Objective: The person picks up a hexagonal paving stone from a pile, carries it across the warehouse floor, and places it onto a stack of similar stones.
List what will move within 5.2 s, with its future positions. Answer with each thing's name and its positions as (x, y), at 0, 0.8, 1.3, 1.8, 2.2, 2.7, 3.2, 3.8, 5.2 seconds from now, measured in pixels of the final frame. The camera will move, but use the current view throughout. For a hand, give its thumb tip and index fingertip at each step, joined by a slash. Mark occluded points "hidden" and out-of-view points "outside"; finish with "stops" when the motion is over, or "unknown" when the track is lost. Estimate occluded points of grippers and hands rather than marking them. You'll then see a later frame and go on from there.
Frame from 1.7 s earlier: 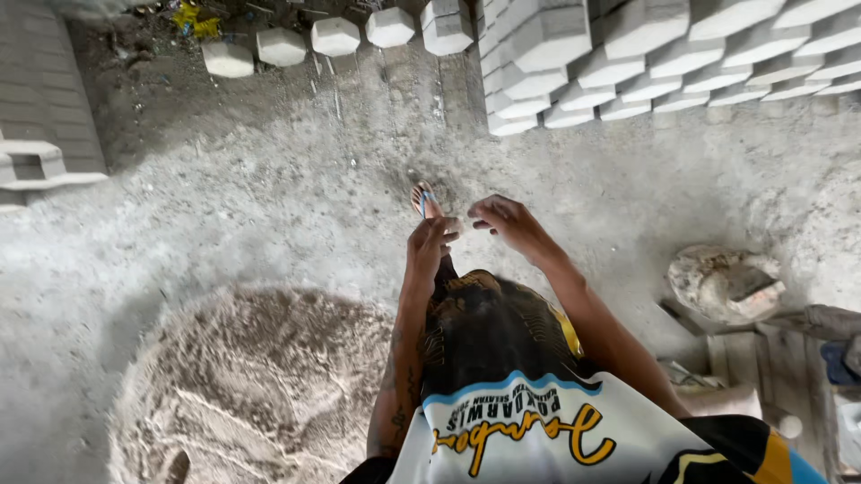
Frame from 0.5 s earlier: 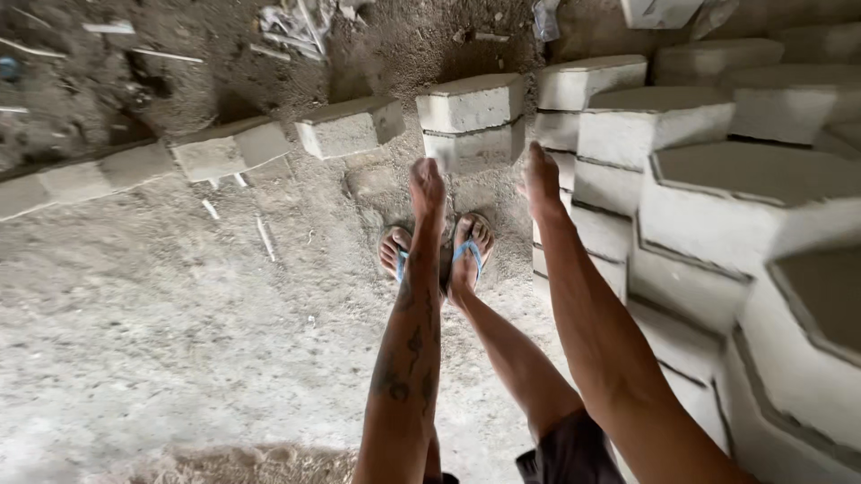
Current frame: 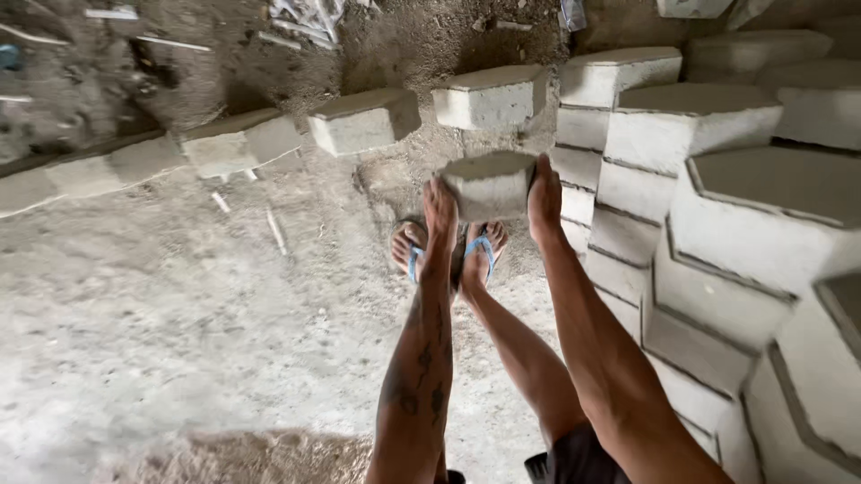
gray hexagonal paving stone: (490, 186) hidden hidden outside outside outside outside outside outside
left hand: (435, 176)/(437, 181) outside unknown

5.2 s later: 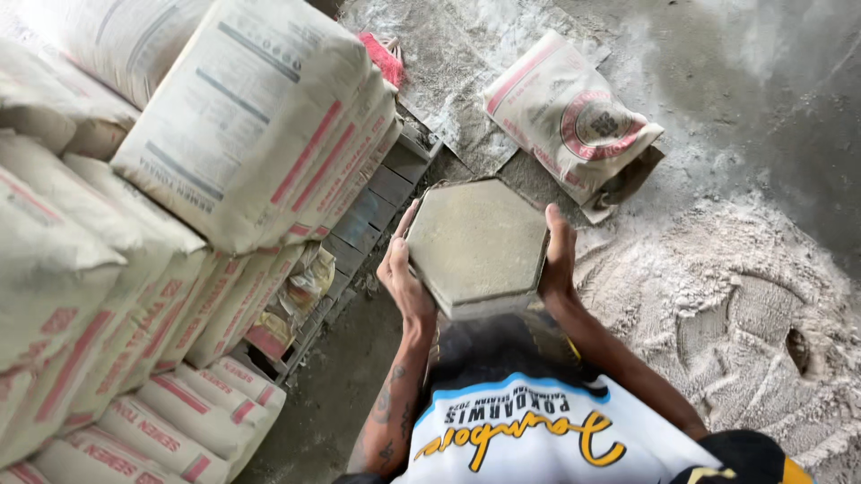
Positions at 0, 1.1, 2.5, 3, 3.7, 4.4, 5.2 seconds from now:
gray hexagonal paving stone: (478, 245) outside outside outside outside outside outside
left hand: (401, 241)/(411, 205) outside outside outside outside outside outside
right hand: (539, 197)/(526, 203) outside outside outside outside outside outside

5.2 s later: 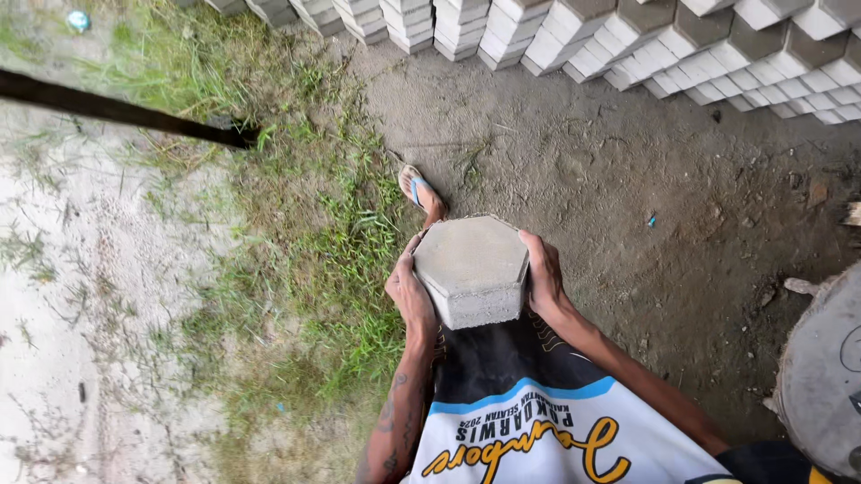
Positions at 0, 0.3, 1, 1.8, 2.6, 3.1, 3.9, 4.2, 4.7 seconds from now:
gray hexagonal paving stone: (471, 268) (438, 104) outside outside outside outside outside stops
left hand: (410, 259)/(417, 237) (376, 111)/(388, 103) outside outside outside outside outside outside outside
right hand: (525, 234)/(519, 254) (496, 118)/(489, 146) outside outside outside outside outside outside outside

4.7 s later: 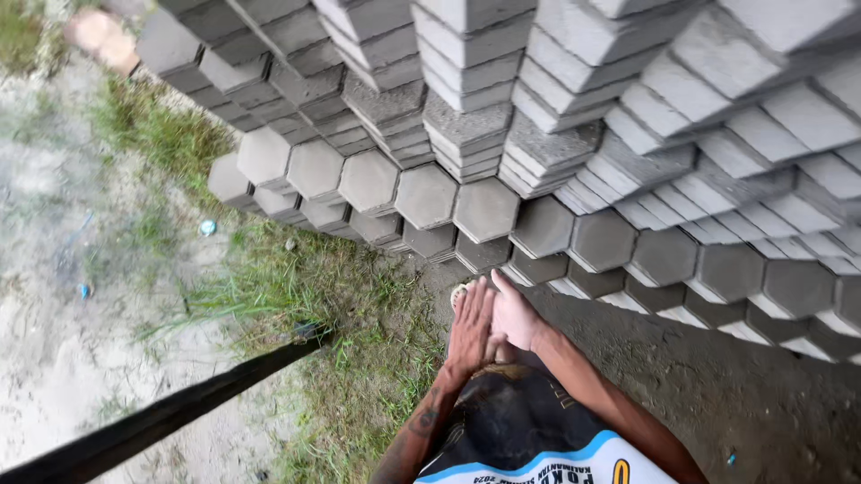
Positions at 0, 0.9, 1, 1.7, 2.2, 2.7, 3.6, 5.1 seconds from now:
left hand: (513, 349)/(502, 297) outside outside outside outside outside outside unknown
right hand: (499, 273)/(467, 288) outside outside outside outside outside outside unknown

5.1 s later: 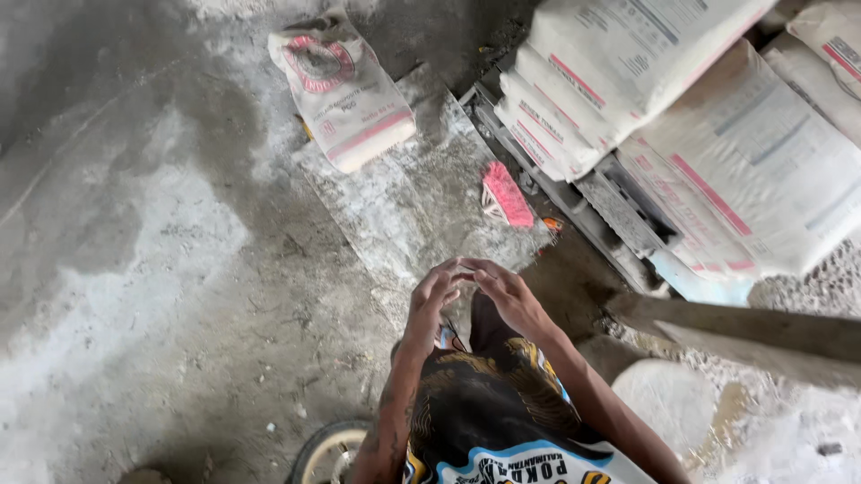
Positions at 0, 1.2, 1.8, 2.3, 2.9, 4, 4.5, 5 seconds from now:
left hand: (445, 273)/(456, 256) outside outside outside outside outside outside outside
right hand: (472, 271)/(457, 262) outside outside outside outside outside outside outside

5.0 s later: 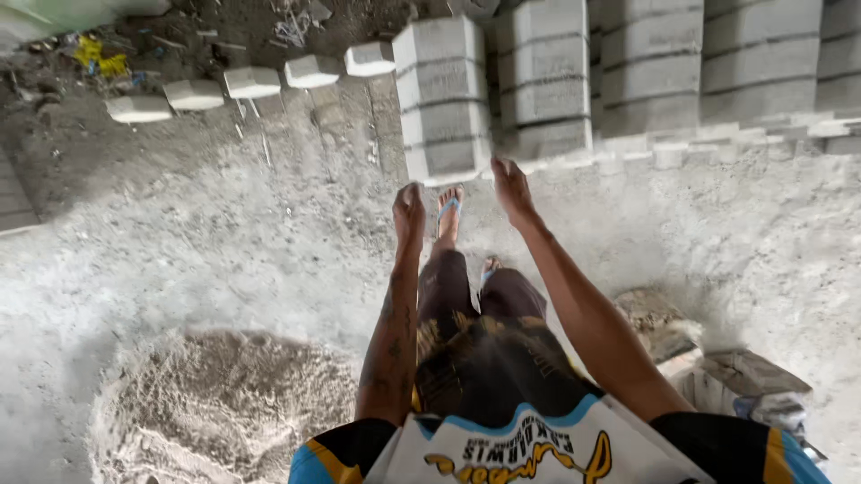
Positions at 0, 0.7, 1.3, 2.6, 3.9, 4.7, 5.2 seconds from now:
gray hexagonal paving stone: (448, 159) (444, 169) (529, 299) outside outside outside outside
left hand: (417, 182)/(417, 182) (396, 147)/(413, 171) (525, 236)/(504, 234) outside outside outside outside
right hand: (488, 155)/(493, 157) (492, 125)/(476, 161) (578, 318)/(564, 332) outside outside outside outside

